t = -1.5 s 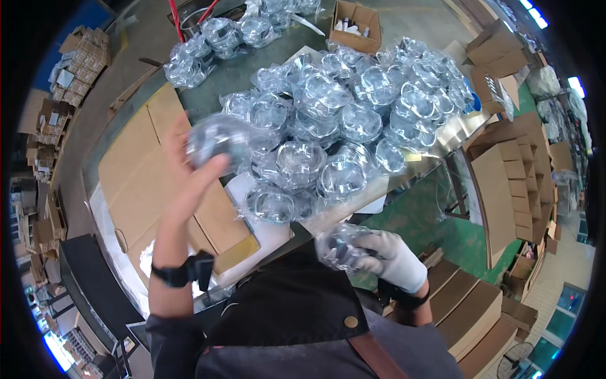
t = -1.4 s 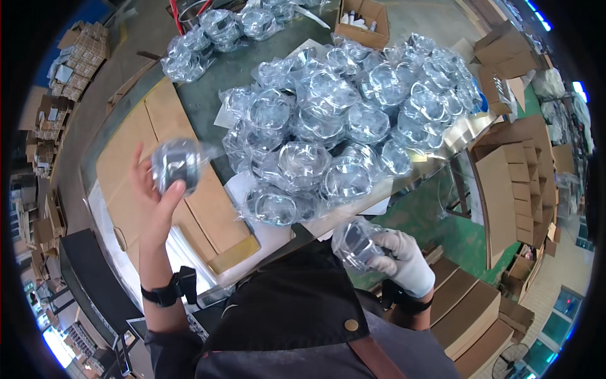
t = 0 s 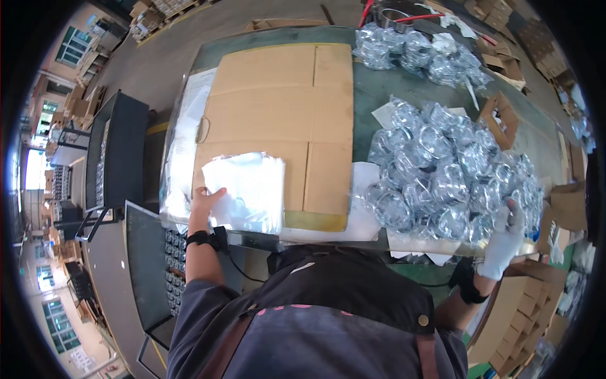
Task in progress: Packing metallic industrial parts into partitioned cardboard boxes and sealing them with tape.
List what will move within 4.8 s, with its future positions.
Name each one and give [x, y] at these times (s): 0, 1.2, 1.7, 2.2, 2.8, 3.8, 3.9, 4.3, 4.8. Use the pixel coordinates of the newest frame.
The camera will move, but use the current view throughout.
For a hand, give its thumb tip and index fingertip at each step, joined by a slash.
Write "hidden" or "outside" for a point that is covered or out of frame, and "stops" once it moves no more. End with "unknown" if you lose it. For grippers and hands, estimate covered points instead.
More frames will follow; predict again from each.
stack of clear plastic bags: [244, 192] [309, 199] [328, 202] stops
metal piston: hidden [334, 184] [319, 190] stops
left hand: [226, 191]/[206, 191] [304, 195]/[268, 171] [262, 229]/[260, 225] [366, 316]/[382, 303] [453, 322]/[460, 312] [513, 290]/[513, 277] [514, 290]/[513, 278] [524, 251]/[521, 247] [524, 220]/[523, 202]
right hand: [505, 209]/[510, 200] [334, 200]/[336, 166] [338, 257]/[346, 248] [377, 331]/[381, 325] [468, 343]/[469, 337] [474, 314]/[473, 311] [477, 311]/[477, 308] [515, 311]/[513, 306] [549, 243]/[547, 237]

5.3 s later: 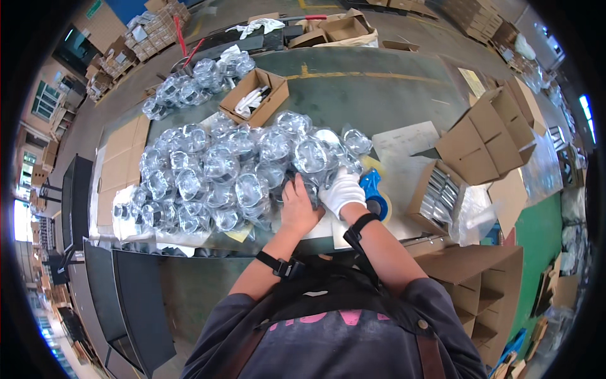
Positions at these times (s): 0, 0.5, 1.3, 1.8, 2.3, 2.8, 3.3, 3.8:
pair of bagged pistons: hidden [318, 162] [501, 293] [466, 261] stops
pair of bagged pistons: [301, 192] [291, 224] [281, 219] [355, 259] [469, 284] stops
left hand: [321, 206]/[295, 174] [300, 238]/[282, 204] [290, 226]/[286, 202] [370, 281]/[347, 235] [472, 297]/[470, 284] [495, 283]/[497, 275] [349, 275]/[346, 260] [313, 150]/[295, 135]
right hand: [322, 191]/[346, 170] [327, 205]/[323, 173] [501, 294]/[502, 288] [455, 258]/[455, 257] [500, 378]/[500, 370] [489, 356]/[490, 351] [458, 281]/[460, 279] [481, 246]/[484, 240]

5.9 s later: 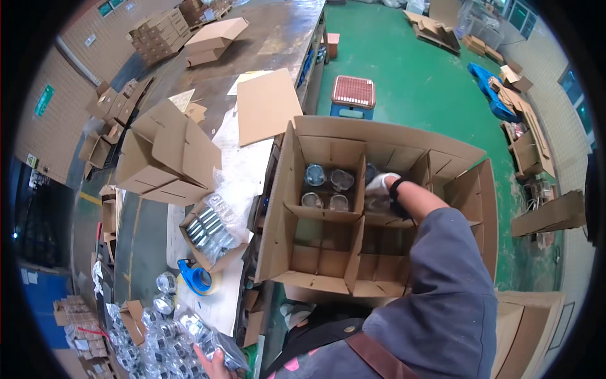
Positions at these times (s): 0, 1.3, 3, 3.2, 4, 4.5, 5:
pair of bagged pistons: [212, 341] [381, 202] hidden hidden hidden hidden hidden
pair of bagged pistons: hidden hidden hidden hidden [197, 310] [177, 274] [276, 277]
pair of bagged pistons: hidden hidden [153, 333] [176, 337] [217, 333] [183, 325] [185, 332]
left hand: [215, 352]/[195, 337] [392, 208]/[389, 190] [160, 331]/[146, 335] [178, 339]/[169, 330] [226, 335]/[212, 329] [180, 318]/[173, 324] [180, 326]/[174, 320]
right hand: [366, 197]/[371, 198] [504, 268]/[501, 262] [210, 353]/[191, 326] [138, 285]/[142, 283] [201, 316]/[188, 311] [186, 288]/[179, 273] [290, 322]/[290, 274]

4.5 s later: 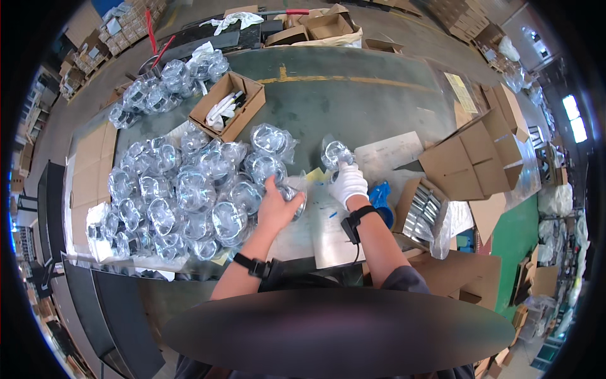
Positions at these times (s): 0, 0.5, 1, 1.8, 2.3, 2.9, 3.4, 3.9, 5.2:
pair of bagged pistons: [338, 161] [458, 320] [444, 336] [447, 344] [449, 349] stops
pair of bagged pistons: [287, 197] [298, 215] [413, 278] [451, 349] [435, 347] hidden hidden hidden hidden
pair of bagged pistons: hidden hidden hidden hidden hidden hidden hidden [232, 208] [458, 332]
left hand: [305, 196]/[272, 176] [316, 216]/[296, 187] [405, 312]/[397, 280] [444, 361]/[445, 347] [427, 351]/[436, 347] [396, 325]/[388, 316] [218, 213]/[189, 204] [200, 195]/[161, 164] [292, 286]/[284, 241]
right hand: [334, 183]/[344, 165] [451, 350]/[460, 325] [444, 337]/[441, 338] outside outside [444, 376]/[439, 366] [321, 269]/[313, 266] [225, 226]/[239, 188] [451, 344]/[448, 322]

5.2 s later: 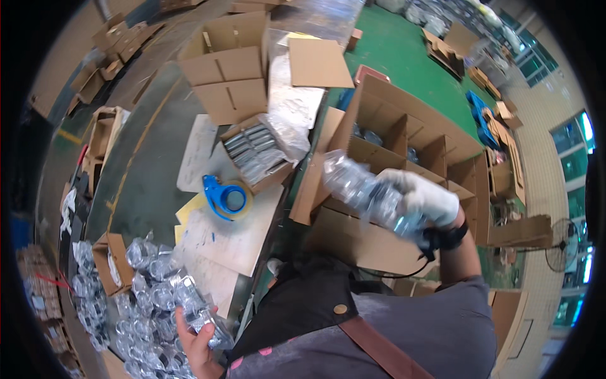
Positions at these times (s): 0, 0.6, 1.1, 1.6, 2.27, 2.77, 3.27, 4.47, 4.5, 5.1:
pair of bagged pistons: [374, 196] [339, 187] stops
pair of bagged pistons: [199, 311] [278, 223] [368, 193] stops
pair of bagged pistons: hidden hidden hidden hidden hidden hidden hidden [328, 222] [361, 216] [383, 203]
pair of bagged pistons: hidden hidden hidden hidden hidden hidden [191, 331] [233, 288] [238, 284] [351, 223]
left hand: [210, 324]/[187, 301] [293, 271]/[264, 247] [377, 210]/[361, 197] [370, 208]/[360, 204] [304, 318]/[296, 311] [204, 321]/[193, 338] [201, 326]/[178, 328] [240, 300]/[232, 286] [244, 298]/[236, 283] [357, 249]/[331, 226]
right hand: [388, 211]/[365, 193] [329, 200]/[334, 185] [482, 188]/[474, 181] [387, 175]/[382, 173] [352, 186]/[352, 183] [359, 153]/[361, 154] [188, 269]/[181, 257] [343, 254]/[329, 225] [373, 246]/[360, 217] [377, 205]/[379, 205]

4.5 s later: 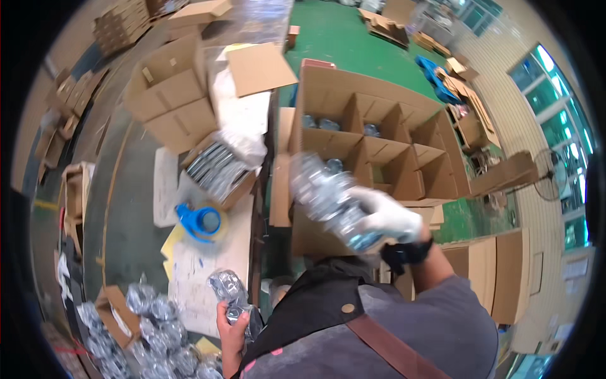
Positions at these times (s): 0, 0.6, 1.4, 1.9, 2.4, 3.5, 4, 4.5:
pair of bagged pistons: [333, 201] [358, 185] stops
pair of bagged pistons: [235, 299] [324, 211] [381, 189] hidden hidden hidden hidden [399, 184]
pair of bagged pistons: hidden hidden hidden hidden hidden [150, 285] [218, 265] [448, 180]
pair of bagged pistons: hidden hidden hidden hidden hidden [183, 320] [207, 318] [286, 227]
left hand: [245, 312]/[234, 300] [337, 234]/[306, 219] [381, 210]/[376, 186] [327, 194]/[316, 186] [140, 270]/[132, 297] [201, 315]/[186, 324] [222, 309]/[206, 309] [294, 255]/[273, 227]
right hand: [352, 227]/[332, 202] [351, 188]/[354, 188] [470, 222]/[467, 220] [395, 186]/[388, 183] [228, 262]/[222, 260] [167, 281]/[151, 278] [228, 267]/[220, 256] [443, 180]/[441, 177]

